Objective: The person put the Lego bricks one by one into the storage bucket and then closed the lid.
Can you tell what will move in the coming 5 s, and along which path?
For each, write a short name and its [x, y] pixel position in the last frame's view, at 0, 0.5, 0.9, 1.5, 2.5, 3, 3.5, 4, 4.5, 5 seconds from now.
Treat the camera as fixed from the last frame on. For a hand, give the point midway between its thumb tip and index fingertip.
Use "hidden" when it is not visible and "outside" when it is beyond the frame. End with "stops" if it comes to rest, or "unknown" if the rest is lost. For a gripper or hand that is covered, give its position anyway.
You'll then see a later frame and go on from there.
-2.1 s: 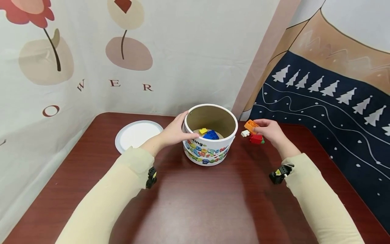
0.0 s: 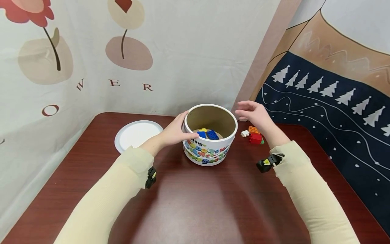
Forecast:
red Lego brick: [255, 138] [255, 138] [254, 139] [253, 138] [255, 126] [252, 116] [235, 112] [222, 116] [204, 134] hidden
right hand: [232, 107] [254, 121] [254, 132] [251, 139] [254, 123] [251, 111] [234, 107] [220, 110] [222, 109] [247, 114]

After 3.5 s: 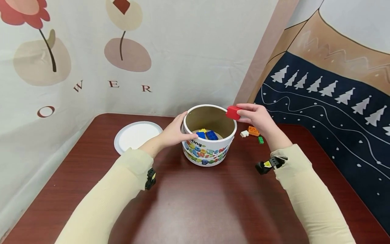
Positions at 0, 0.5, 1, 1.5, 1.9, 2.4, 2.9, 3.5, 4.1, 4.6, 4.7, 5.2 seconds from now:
red Lego brick: [233, 113] [221, 117] [203, 135] hidden hidden hidden hidden hidden hidden hidden hidden hidden
small green Lego brick: [260, 140] [260, 140] [260, 140] [260, 140] [260, 140] [260, 140] [260, 142] [257, 140] [256, 126] [253, 114] [250, 112] [233, 107]
right hand: [233, 108] [219, 111] [221, 110] [247, 114] [258, 127] [258, 134] [253, 140] [254, 139] [251, 126] [246, 115] [245, 112] [228, 107]

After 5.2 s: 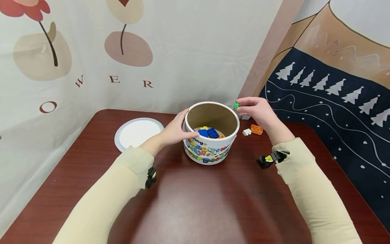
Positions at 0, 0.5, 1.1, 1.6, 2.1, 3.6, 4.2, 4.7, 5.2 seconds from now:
small green Lego brick: [236, 105] [224, 111] hidden hidden hidden hidden hidden hidden hidden
small white Lego brick: [247, 132] [247, 132] [247, 132] [247, 132] [243, 133] [243, 126] [250, 114] [243, 108] [229, 109]
right hand: [230, 105] [223, 107] [244, 113] [245, 127] [240, 130] [239, 127] [246, 113] [239, 107] [224, 108]

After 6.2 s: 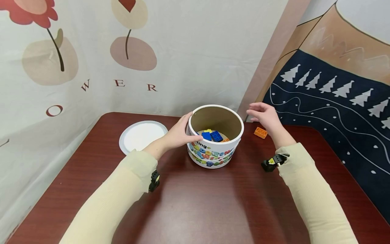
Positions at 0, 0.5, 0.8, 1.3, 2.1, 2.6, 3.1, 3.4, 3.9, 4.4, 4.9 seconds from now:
orange Lego brick: [261, 133] [261, 133] [259, 132] [255, 133] [255, 130] [258, 123] [260, 119] [253, 114] [235, 115] [224, 128] [215, 140]
right hand: [243, 108] [258, 125] [258, 129] [254, 135] [252, 130] [255, 122] [255, 117] [249, 112] [231, 113] [228, 114] [227, 113]

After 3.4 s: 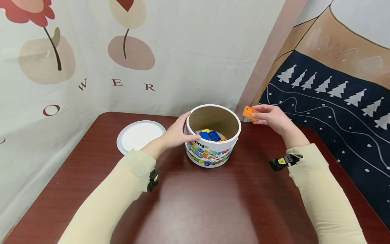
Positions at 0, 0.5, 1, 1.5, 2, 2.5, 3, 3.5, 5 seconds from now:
orange Lego brick: [250, 113] [232, 115] [222, 128] [213, 139] [213, 139] [213, 139] [213, 139] [213, 139] hidden
round white bucket lid: [141, 137] [141, 137] [141, 137] [141, 137] [141, 137] [141, 137] [140, 139] [142, 139] [149, 119]
right hand: [246, 112] [228, 113] [226, 114] [225, 113] [214, 107] [169, 107] [152, 132] [156, 136] [170, 110]

